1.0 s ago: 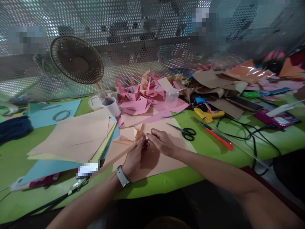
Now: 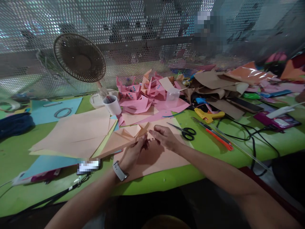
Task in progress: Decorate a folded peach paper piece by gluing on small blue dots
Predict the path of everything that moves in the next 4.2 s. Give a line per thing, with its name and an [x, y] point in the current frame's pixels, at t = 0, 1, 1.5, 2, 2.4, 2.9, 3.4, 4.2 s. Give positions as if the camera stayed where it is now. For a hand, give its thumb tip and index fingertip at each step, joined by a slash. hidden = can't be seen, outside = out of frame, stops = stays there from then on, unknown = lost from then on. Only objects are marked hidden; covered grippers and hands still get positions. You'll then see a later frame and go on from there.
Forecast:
folded peach paper piece: [128, 136] [152, 129] [158, 154] [145, 133] [141, 135] [139, 136] [134, 129] [134, 129]
left hand: [146, 135]/[147, 144] [147, 134]/[147, 137] [149, 148]/[148, 149] [127, 121]/[141, 125] [143, 131]/[146, 129] [141, 130]/[143, 130] [141, 129]/[142, 129] [141, 130]/[143, 127]
right hand: [150, 131]/[156, 139] [175, 106]/[167, 117] [161, 138]/[164, 146] [149, 130]/[150, 137] [145, 136]/[146, 141] [148, 147]/[139, 146] [145, 144]/[144, 145] [147, 132]/[150, 135]

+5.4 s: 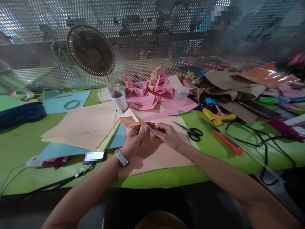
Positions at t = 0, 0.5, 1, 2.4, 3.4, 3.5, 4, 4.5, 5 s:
folded peach paper piece: [135, 123] [134, 123] [133, 121] [136, 125] [141, 121] [141, 121] [143, 120] [147, 120] [142, 120]
left hand: [150, 127]/[152, 124] [150, 127]/[152, 125] [148, 126]/[150, 123] [147, 125]/[148, 119] [155, 136]/[150, 125] [155, 136]/[149, 124] [153, 135]/[146, 120] [151, 134]/[146, 121] [154, 134]/[148, 121]
right hand: [151, 130]/[154, 134] [150, 131]/[154, 135] [152, 128]/[155, 131] [149, 134]/[151, 140] [153, 130]/[158, 135] [153, 130]/[157, 135] [154, 127]/[160, 133] [156, 125]/[161, 131] [153, 127]/[159, 133]

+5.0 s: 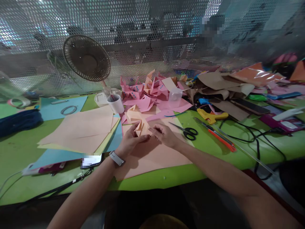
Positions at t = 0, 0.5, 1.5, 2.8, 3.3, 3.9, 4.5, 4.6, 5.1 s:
folded peach paper piece: [139, 123] [138, 122] [140, 121] [144, 122] [144, 123] [145, 123] [145, 124] [145, 123] [144, 111]
thin blue strip: [170, 116] [170, 116] [170, 116] [170, 116] [170, 116] [171, 115] [166, 127] [166, 129] [173, 130]
left hand: [150, 135]/[144, 123] [150, 137]/[144, 124] [145, 131]/[143, 123] [131, 120]/[136, 117] [132, 122]/[131, 121] unknown
right hand: [149, 129]/[155, 134] [150, 128]/[154, 134] [152, 125]/[152, 132] [162, 120]/[161, 126] [159, 127]/[163, 131] [176, 115]/[174, 114] [168, 129]/[163, 125] [168, 130]/[163, 129] [169, 123]/[165, 119]

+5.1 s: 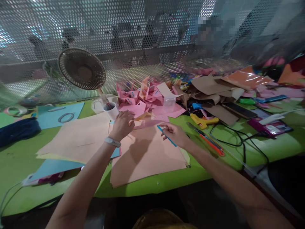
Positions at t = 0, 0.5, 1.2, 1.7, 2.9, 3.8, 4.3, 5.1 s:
folded peach paper piece: [139, 118] [135, 125] stops
thin blue strip: [167, 136] [154, 139] [146, 147] [143, 145] [145, 136] [146, 137] [146, 136] [144, 135]
left hand: [133, 121]/[136, 120] [152, 132]/[155, 135] [153, 141]/[152, 147] [148, 138]/[152, 142] [147, 139]/[148, 133] [147, 139]/[148, 133] [147, 139]/[149, 136] [145, 137]/[148, 136]
right hand: [163, 131]/[159, 126] [153, 137]/[151, 125] [150, 139]/[150, 140] [148, 130]/[150, 135] [149, 132]/[151, 135] [149, 132]/[151, 136] [150, 132]/[151, 134] [153, 128]/[153, 133]

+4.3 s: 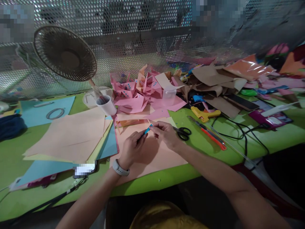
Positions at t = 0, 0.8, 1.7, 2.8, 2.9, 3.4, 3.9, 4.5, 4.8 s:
thin blue strip: [145, 132] [143, 131] [143, 131] [140, 132] [140, 132] [134, 145] [133, 139] [134, 136] [136, 136]
black-handled scissors: [182, 132] [182, 132] [182, 132] [170, 126] [164, 127] [157, 131] [156, 136] [157, 140] [157, 140]
left hand: [146, 135]/[148, 132] [144, 134]/[147, 132] [143, 132]/[146, 131] [143, 131]/[146, 134] [142, 130]/[145, 134] [142, 131]/[144, 136] [137, 129]/[139, 135] [138, 130]/[141, 135] [139, 132]/[142, 135]
right hand: [150, 128]/[151, 131] [153, 124]/[152, 129] [175, 126]/[175, 126] [171, 133]/[173, 129] [163, 133]/[167, 131] [156, 132]/[160, 137] [155, 141]/[161, 141] [155, 147]/[161, 143] [155, 147]/[160, 144]

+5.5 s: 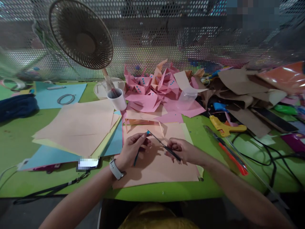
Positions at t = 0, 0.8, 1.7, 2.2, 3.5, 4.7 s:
thin blue strip: [141, 146] [141, 146] [145, 140] [145, 141] [142, 147] [141, 149]

